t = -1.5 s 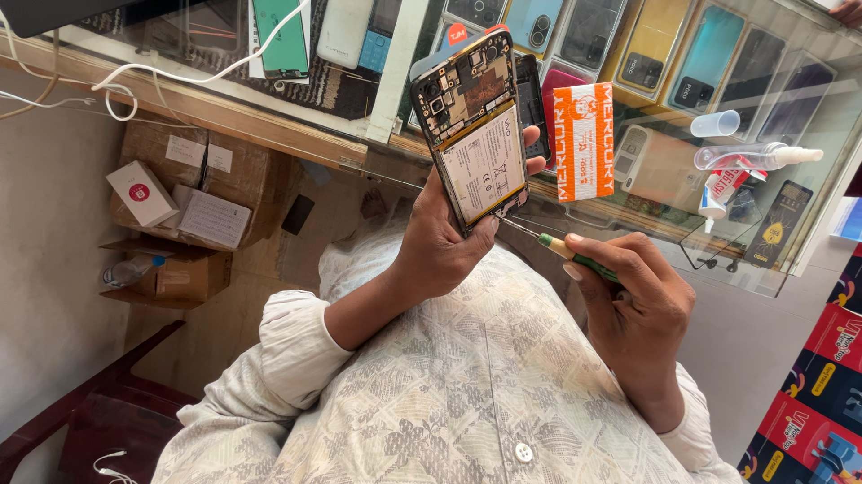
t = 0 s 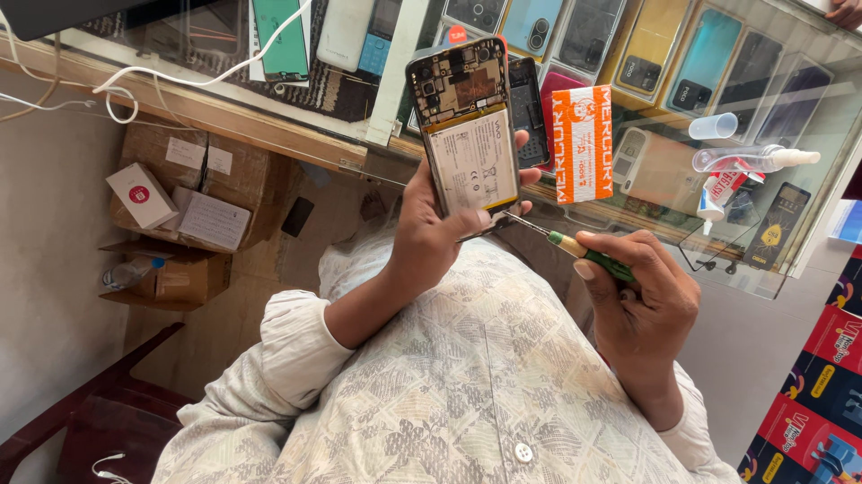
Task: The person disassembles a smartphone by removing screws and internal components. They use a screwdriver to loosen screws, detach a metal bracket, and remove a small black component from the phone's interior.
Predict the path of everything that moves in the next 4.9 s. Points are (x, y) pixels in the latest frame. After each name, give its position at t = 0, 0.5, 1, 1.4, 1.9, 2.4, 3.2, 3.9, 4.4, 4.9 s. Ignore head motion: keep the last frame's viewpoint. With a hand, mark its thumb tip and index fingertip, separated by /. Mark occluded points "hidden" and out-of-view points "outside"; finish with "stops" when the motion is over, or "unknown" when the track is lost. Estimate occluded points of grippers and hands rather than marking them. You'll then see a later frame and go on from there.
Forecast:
opened smartphone with exposed battery: (467, 134) (501, 149) (569, 164) (577, 147) (573, 138) (585, 137) stops
green-handled screwdriver: (576, 249) (600, 226) (671, 236) (694, 233) (676, 191) (652, 173) (645, 191) (577, 179) (541, 174) (516, 171)
left hand: (484, 212)/(484, 126) (492, 179)/(493, 138) (571, 165)/(569, 153) (580, 153)/(568, 128) (570, 150)/(550, 107) (591, 126)/(612, 141) (600, 160)/(598, 168) (536, 157)/(537, 166) (481, 159)/(484, 168) (460, 154)/(465, 163)
right hand: (575, 258)/(589, 233) (605, 238)/(620, 219) (673, 247)/(685, 231) (697, 242)/(704, 229) (677, 201)/(683, 187) (653, 180)/(656, 165) (658, 198)/(663, 185) (630, 195)/(629, 185) (579, 190)/(578, 180) (560, 182)/(565, 170)

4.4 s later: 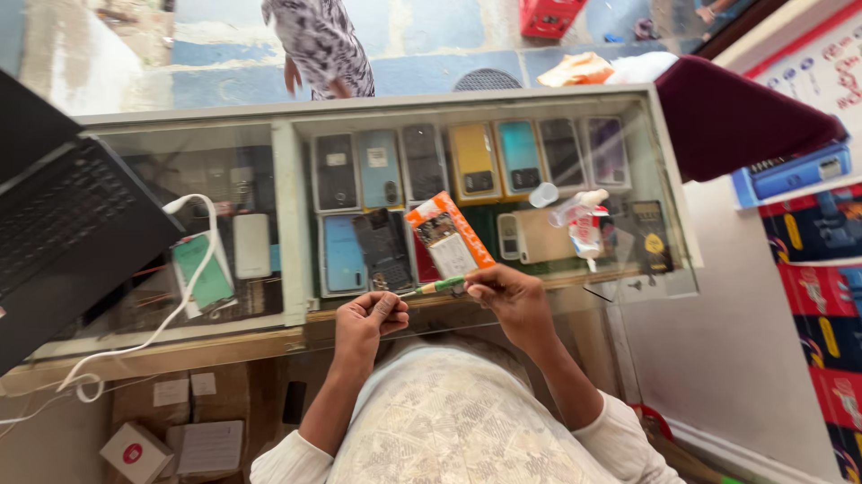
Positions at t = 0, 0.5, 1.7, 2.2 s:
green-handled screwdriver: (440, 285) (418, 293) (484, 281) (469, 260)
left hand: (391, 295)/(399, 299) (373, 299)/(381, 304) (443, 281)/(449, 286) (430, 269)/(438, 275)
right hand: (471, 286)/(467, 278) (450, 288)/(448, 278) (488, 261)/(499, 263) (474, 262)/(478, 249)

